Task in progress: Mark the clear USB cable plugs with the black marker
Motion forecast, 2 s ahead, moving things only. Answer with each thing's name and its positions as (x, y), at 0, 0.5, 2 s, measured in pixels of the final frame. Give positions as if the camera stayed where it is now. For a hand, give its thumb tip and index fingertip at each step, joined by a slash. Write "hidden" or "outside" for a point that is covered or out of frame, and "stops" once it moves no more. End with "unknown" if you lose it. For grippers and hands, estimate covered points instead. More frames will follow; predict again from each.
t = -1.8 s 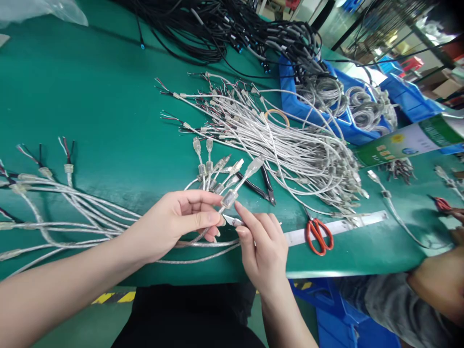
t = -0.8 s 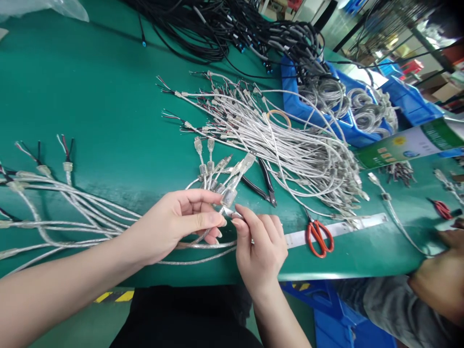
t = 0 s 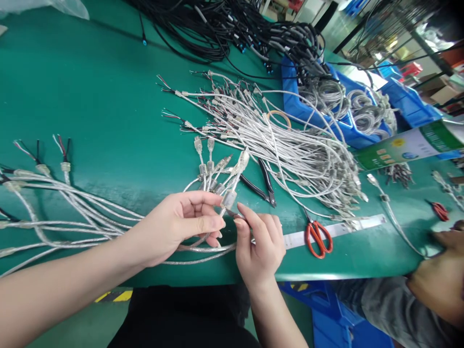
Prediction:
metal craft knife: (236, 216) (236, 225) (233, 221)
left hand: (226, 219)/(223, 205) (232, 232)/(218, 220) (234, 224)/(216, 220)
right hand: (240, 220)/(238, 206) (243, 229)/(238, 212) (238, 224)/(237, 209)

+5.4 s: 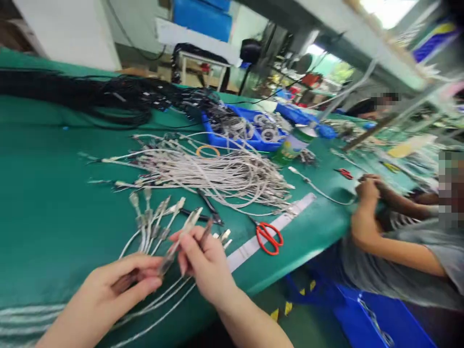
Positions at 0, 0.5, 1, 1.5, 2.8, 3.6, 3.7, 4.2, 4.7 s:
metal craft knife: (205, 235) (198, 224) (181, 225) (168, 253) (165, 255) (165, 261) (165, 262) (166, 259) (165, 256)
silver USB cable with clear plug: (168, 260) (158, 245) (162, 252) (152, 239) (152, 238) (152, 242) (153, 243) (153, 244) (149, 242)
right hand: (181, 232)/(170, 243) (191, 229)/(179, 225) (166, 235)/(157, 240) (173, 258)/(161, 240) (171, 259)/(163, 243) (173, 264)/(163, 246) (173, 265)/(164, 247) (172, 263)/(166, 246) (170, 260)/(166, 247)

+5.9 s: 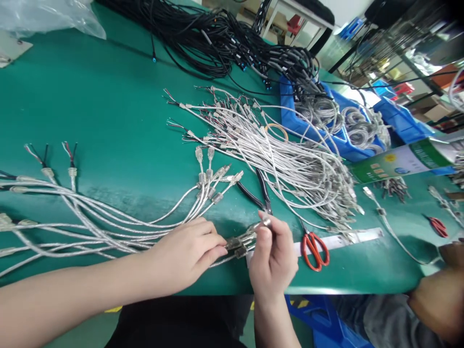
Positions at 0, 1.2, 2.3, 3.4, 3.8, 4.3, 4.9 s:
metal craft knife: (265, 222) (276, 192) (270, 198) (227, 209) (227, 212) (231, 209) (224, 215)
silver USB cable with clear plug: (217, 198) (231, 207) (222, 200) (215, 190) (213, 188) (216, 193) (212, 193)
left hand: (223, 245)/(228, 246) (215, 217)/(208, 228) (219, 218)/(213, 219) (216, 209)/(205, 220) (216, 208)/(206, 218) (217, 211)/(203, 221) (220, 216)/(200, 215)
right hand: (260, 228)/(257, 215) (254, 192)/(242, 190) (269, 196)/(248, 179) (228, 212)/(229, 198) (231, 216)/(230, 201) (231, 212)/(231, 199) (228, 219)/(226, 198)

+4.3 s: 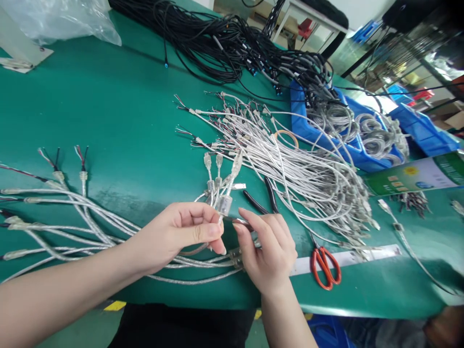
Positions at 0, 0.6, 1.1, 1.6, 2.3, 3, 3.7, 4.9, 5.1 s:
metal craft knife: (239, 222) (232, 228) (234, 225) (231, 222) (235, 223) (253, 242) (153, 281) (278, 197) (284, 195)
silver USB cable with clear plug: (225, 205) (220, 204) (223, 206) (221, 204) (224, 207) (210, 204) hidden hidden hidden
pair of silver USB cables: (215, 185) (215, 185) (215, 185) (215, 185) (215, 185) (215, 185) (215, 185) (233, 203) (237, 214)
left hand: (226, 226)/(210, 235) (230, 232)/(208, 228) (232, 234)/(211, 229) (232, 232)/(209, 228) (229, 231)/(210, 228) (206, 203)/(218, 203) (204, 204)/(217, 200) (218, 228)/(225, 231) (234, 250)/(234, 242)
right hand: (240, 225)/(240, 212) (237, 232)/(235, 211) (238, 230)/(235, 209) (234, 228)/(236, 212) (235, 226)/(237, 212) (234, 233)/(230, 222) (163, 278)/(167, 253) (261, 199)/(247, 186) (255, 196)/(244, 183)

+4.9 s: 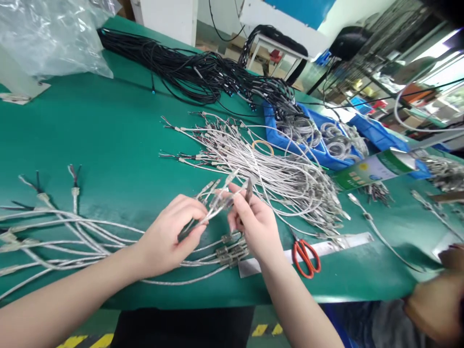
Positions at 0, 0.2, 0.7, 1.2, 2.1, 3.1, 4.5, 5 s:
metal craft knife: (248, 194) (252, 191) (250, 194) (240, 201) (211, 215) (216, 212) (209, 222) (214, 220)
pair of silver USB cables: (216, 205) (219, 213) (214, 218) (207, 207) (198, 198) (198, 200) (197, 204) (197, 205)
left hand: (201, 224)/(207, 227) (214, 241)/(216, 236) (216, 238)/(209, 244) (208, 222)/(203, 232) (201, 210)/(194, 225) (204, 215)/(193, 226) (208, 226)/(188, 229) (208, 228)/(186, 231)
right hand: (233, 196)/(225, 188) (228, 194)/(222, 186) (227, 200)/(220, 206) (234, 206)/(221, 198) (213, 220)/(210, 204) (218, 217)/(216, 200) (212, 224)/(209, 207) (216, 222)/(216, 205)

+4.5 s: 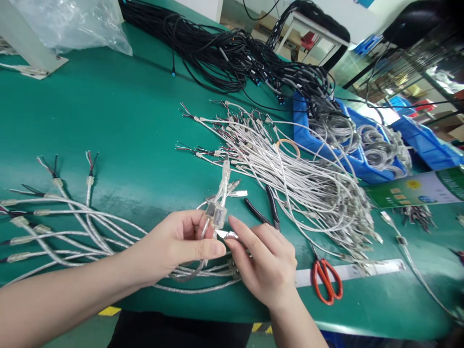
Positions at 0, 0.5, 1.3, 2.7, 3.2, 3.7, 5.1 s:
metal craft knife: (228, 235) (234, 234) (269, 219) (276, 222) (281, 213) (275, 212) (282, 212)
pair of silver USB cables: (216, 214) (217, 214) (236, 233) (243, 240) (241, 232) (240, 231) hidden
bunch of three silver USB cables: (216, 205) (216, 205) (216, 205) (216, 205) (211, 207) (224, 208) (232, 230)
left hand: (232, 247)/(205, 242) (231, 248)/(203, 244) (232, 253)/(224, 262) (232, 259)/(229, 265) (205, 220)/(207, 200) (223, 222)/(220, 209) (233, 253)/(229, 250)
right hand: (231, 238)/(230, 218) (235, 235)/(239, 217) (247, 227)/(242, 224) (260, 216)/(263, 223) (267, 214)/(267, 214) (256, 219)/(245, 225) (260, 211)/(247, 219)

